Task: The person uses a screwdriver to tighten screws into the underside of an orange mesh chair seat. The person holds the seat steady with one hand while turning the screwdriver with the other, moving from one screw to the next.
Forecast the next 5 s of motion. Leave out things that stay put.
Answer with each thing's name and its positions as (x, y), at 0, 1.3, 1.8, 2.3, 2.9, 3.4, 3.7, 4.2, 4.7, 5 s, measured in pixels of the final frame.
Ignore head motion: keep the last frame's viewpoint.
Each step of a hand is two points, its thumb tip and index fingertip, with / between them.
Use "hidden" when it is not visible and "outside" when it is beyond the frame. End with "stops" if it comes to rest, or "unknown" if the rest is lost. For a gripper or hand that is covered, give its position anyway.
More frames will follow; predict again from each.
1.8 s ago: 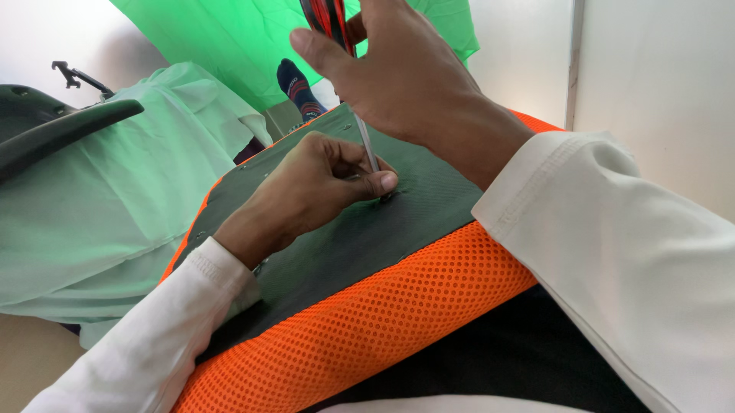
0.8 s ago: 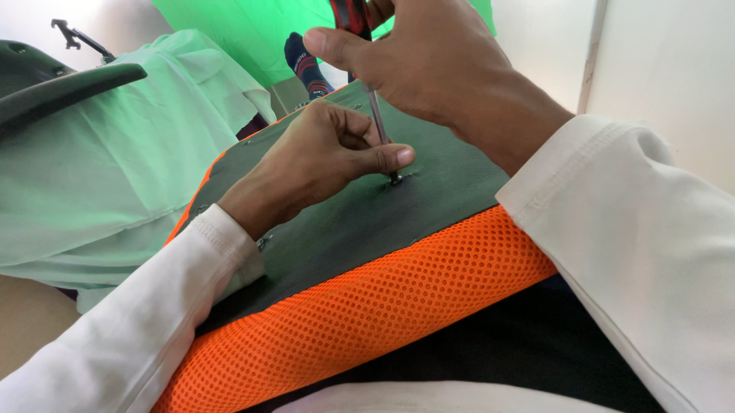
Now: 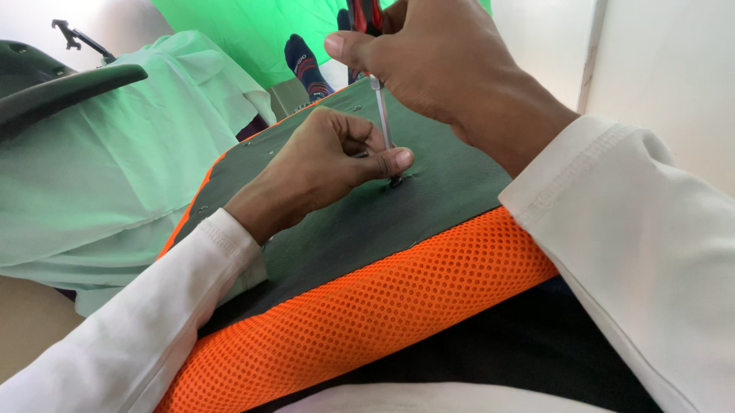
red and black screwdriver: (371, 53) (374, 62) (383, 56) (382, 51) (395, 54) (423, 54) (418, 52) (437, 55) (414, 50) (401, 50)
left hand: (408, 162)/(390, 177) (407, 173)/(411, 176) (413, 173)/(415, 177) (412, 178)/(417, 175) (412, 176)/(401, 188) (412, 180)/(416, 180) (413, 176)/(408, 181) (409, 183)/(413, 174) (400, 149)/(416, 155) (391, 157)/(408, 160)
right hand: (332, 43)/(366, 35) (341, 48)/(361, 38) (350, 50)/(363, 40) (348, 57)/(367, 52) (354, 49)/(381, 63) (366, 57)/(384, 71) (368, 65)/(396, 85) (382, 88)/(428, 90) (369, 66)/(406, 72) (358, 76)/(395, 80)

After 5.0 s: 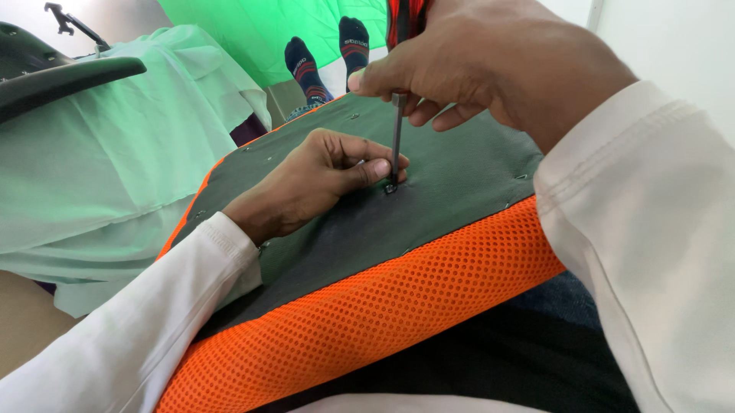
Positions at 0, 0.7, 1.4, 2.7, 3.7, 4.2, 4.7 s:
red and black screwdriver: (403, 67) (372, 66) (323, 78) (331, 69) (398, 60) (387, 61) (391, 66)
left hand: (389, 168)/(405, 171) (380, 175)/(393, 173) (380, 184)/(388, 185) (375, 173)/(384, 181) (401, 185)/(369, 196) (403, 184)/(398, 192) (394, 192)/(391, 186)
right hand: (360, 89)/(396, 94) (322, 91)/(381, 87) (314, 133)/(361, 121) (335, 79)/(352, 67) (365, 62)/outside (359, 70)/outside (357, 70)/(390, 18)

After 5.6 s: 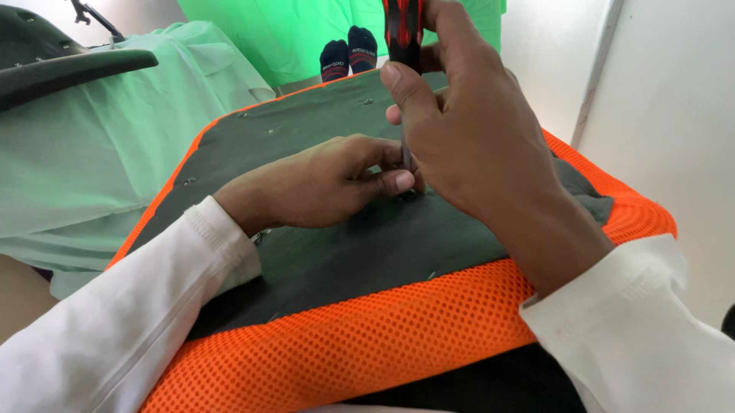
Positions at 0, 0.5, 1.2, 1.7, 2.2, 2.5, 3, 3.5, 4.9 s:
red and black screwdriver: (404, 64) (425, 72) (415, 53) (353, 49) (359, 55) (349, 58) (343, 54) (341, 46) (339, 63)
orange mesh chair seat: (373, 232) (388, 234) (372, 230) (345, 221) stops
small dark screw: (410, 194) (424, 204) (408, 200) (367, 182) (373, 183) (369, 181) (363, 179) hidden (359, 180)
left hand: (410, 180)/(413, 188) (425, 187)/(434, 193) (417, 174)/(412, 188) (368, 160)/(371, 178) (380, 169)/(381, 172) (375, 174)/(367, 167) (361, 167)/(361, 163) (364, 173)/(366, 166) (361, 165)/(360, 176)
right hand: (390, 70)/(405, 14) (409, 86)/(435, 36) (398, 52)/(421, 8) (337, 49)/(362, 24) (329, 53)/(360, 23) (319, 62)/(345, 17) (329, 66)/(345, 6) (326, 52)/outside (298, 60)/(332, 1)

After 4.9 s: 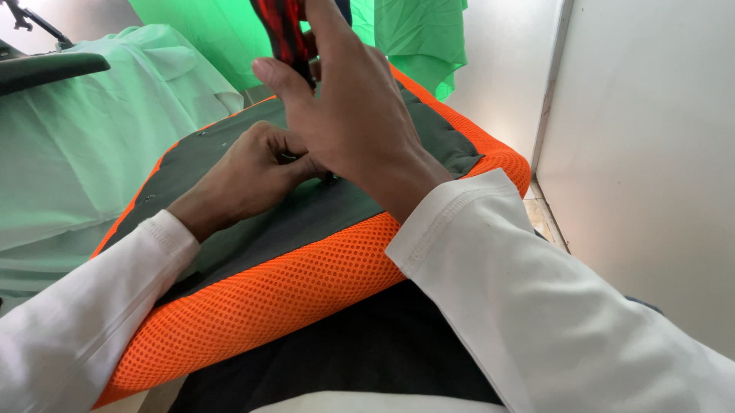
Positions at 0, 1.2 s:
right hand: (257, 65)/(287, 9) (279, 68)/(311, 36)

